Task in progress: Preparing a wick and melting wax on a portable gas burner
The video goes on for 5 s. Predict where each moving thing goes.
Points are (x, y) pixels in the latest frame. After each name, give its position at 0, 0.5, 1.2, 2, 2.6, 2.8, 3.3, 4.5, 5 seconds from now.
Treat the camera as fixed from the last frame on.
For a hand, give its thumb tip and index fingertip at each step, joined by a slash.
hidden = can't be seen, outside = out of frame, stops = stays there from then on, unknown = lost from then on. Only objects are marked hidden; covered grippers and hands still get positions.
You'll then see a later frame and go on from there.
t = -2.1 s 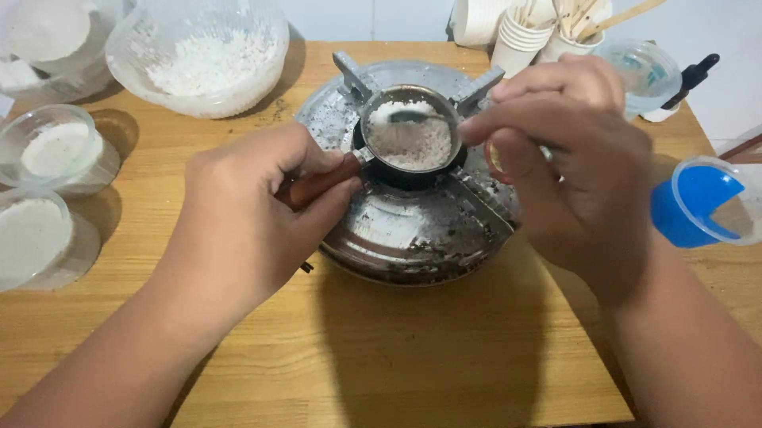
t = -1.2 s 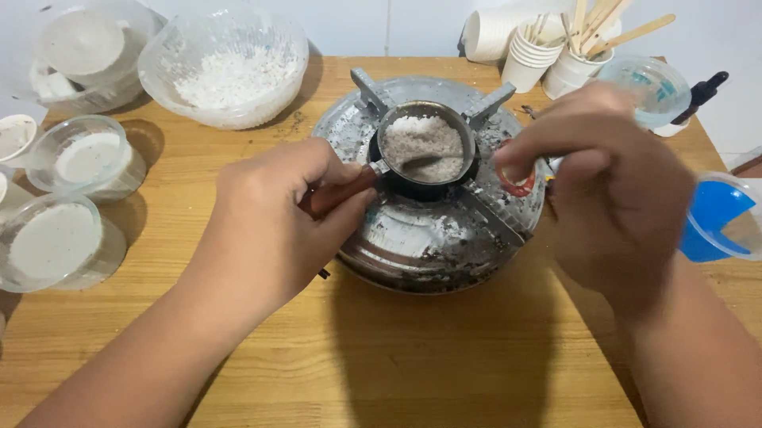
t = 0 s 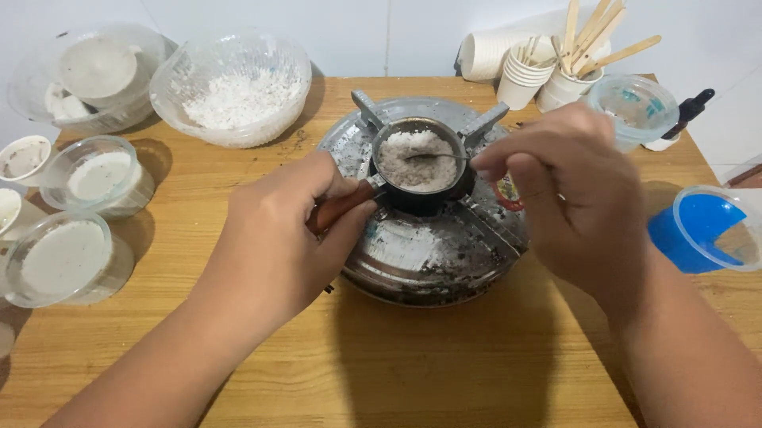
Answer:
small metal spoon: (474, 157) (474, 160) (474, 154) (475, 149) (487, 164) (492, 161) (488, 175) (495, 170) (496, 170)
left hand: (366, 206)/(323, 220) (362, 203)/(319, 227) (362, 208)/(316, 233) (365, 207)/(316, 233) (367, 206)/(327, 233) (366, 206)/(321, 239) (367, 203)/(335, 228) (367, 205)/(344, 218) (363, 205)/(342, 206)
right hand: (519, 152)/(483, 170) (522, 161)/(485, 170) (522, 159)/(489, 171) (534, 157)/(493, 164) (548, 155)/(496, 171) (562, 146)/(506, 159) (548, 169)/(492, 170) (574, 165)/(507, 161) (559, 154)/(501, 159)

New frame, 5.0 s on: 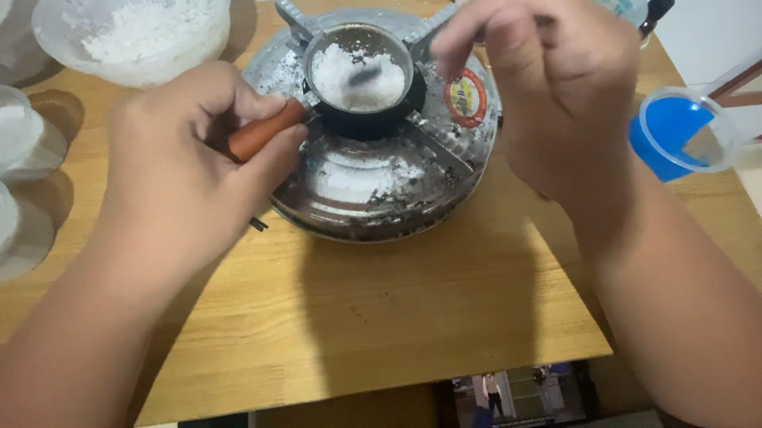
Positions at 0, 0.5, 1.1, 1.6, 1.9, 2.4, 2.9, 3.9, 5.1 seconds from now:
small metal spoon: (429, 59) (416, 61) (398, 67) (417, 66) (421, 71) (414, 80) (421, 39) (403, 41) (397, 35)
left hand: (294, 131)/(268, 133) (297, 129)/(274, 131) (296, 128)/(239, 162) (298, 131)/(260, 147) (299, 129)/(273, 135) (298, 128)/(269, 144) (298, 128)/(237, 165) (301, 133)/(262, 157) (302, 133)/(262, 154)
right hand: (494, 17)/(439, 51) (482, 10)/(434, 57) (450, 37)/(418, 80) (490, 16)/(447, 71) (476, 46)/(432, 86) (469, 47)/(431, 95) (487, 28)/(442, 63) (462, 53)/(421, 73) (460, 56)/(416, 61)

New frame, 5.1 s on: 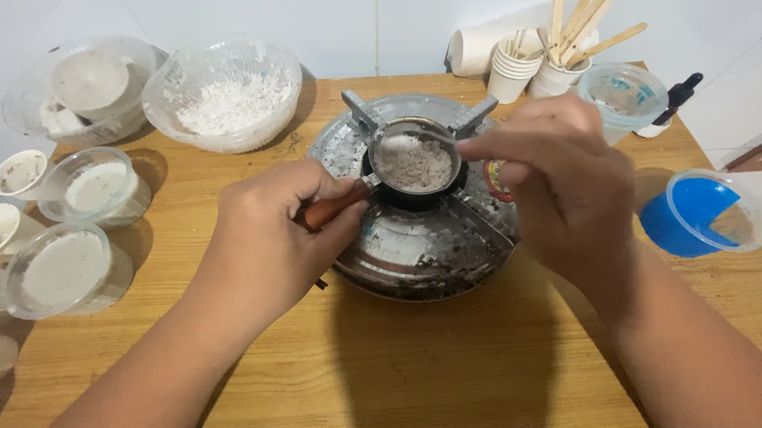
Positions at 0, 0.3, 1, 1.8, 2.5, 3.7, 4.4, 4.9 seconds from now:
small metal spoon: (455, 141) (455, 141) (461, 138) (460, 141) (462, 146) (465, 125) (478, 127) (480, 135)
right hand: (511, 166)/(468, 157) (515, 168)/(469, 154) (523, 163)/(476, 148) (518, 154)/(471, 151) (511, 158)/(467, 159) (519, 119)/(476, 120) (545, 103)/(492, 120) (541, 119)/(494, 136)

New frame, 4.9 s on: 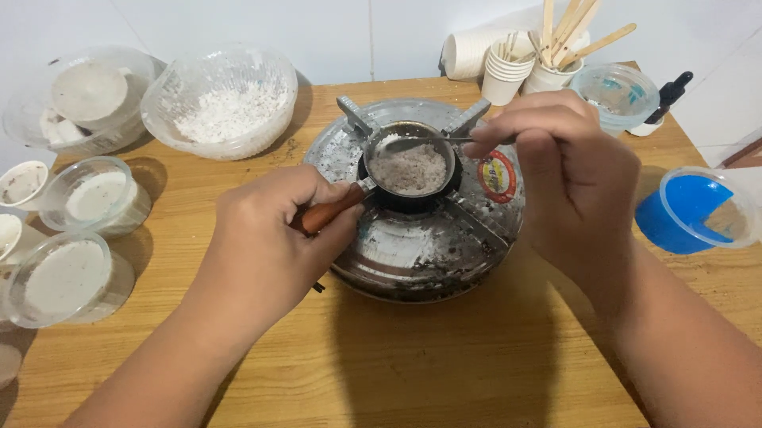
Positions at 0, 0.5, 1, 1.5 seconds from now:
small metal spoon: (469, 139) (470, 167) (478, 145) (482, 107)
right hand: (528, 123)/(483, 140) (509, 186)/(472, 187) (533, 132)/(496, 155) (554, 83)/(513, 96)

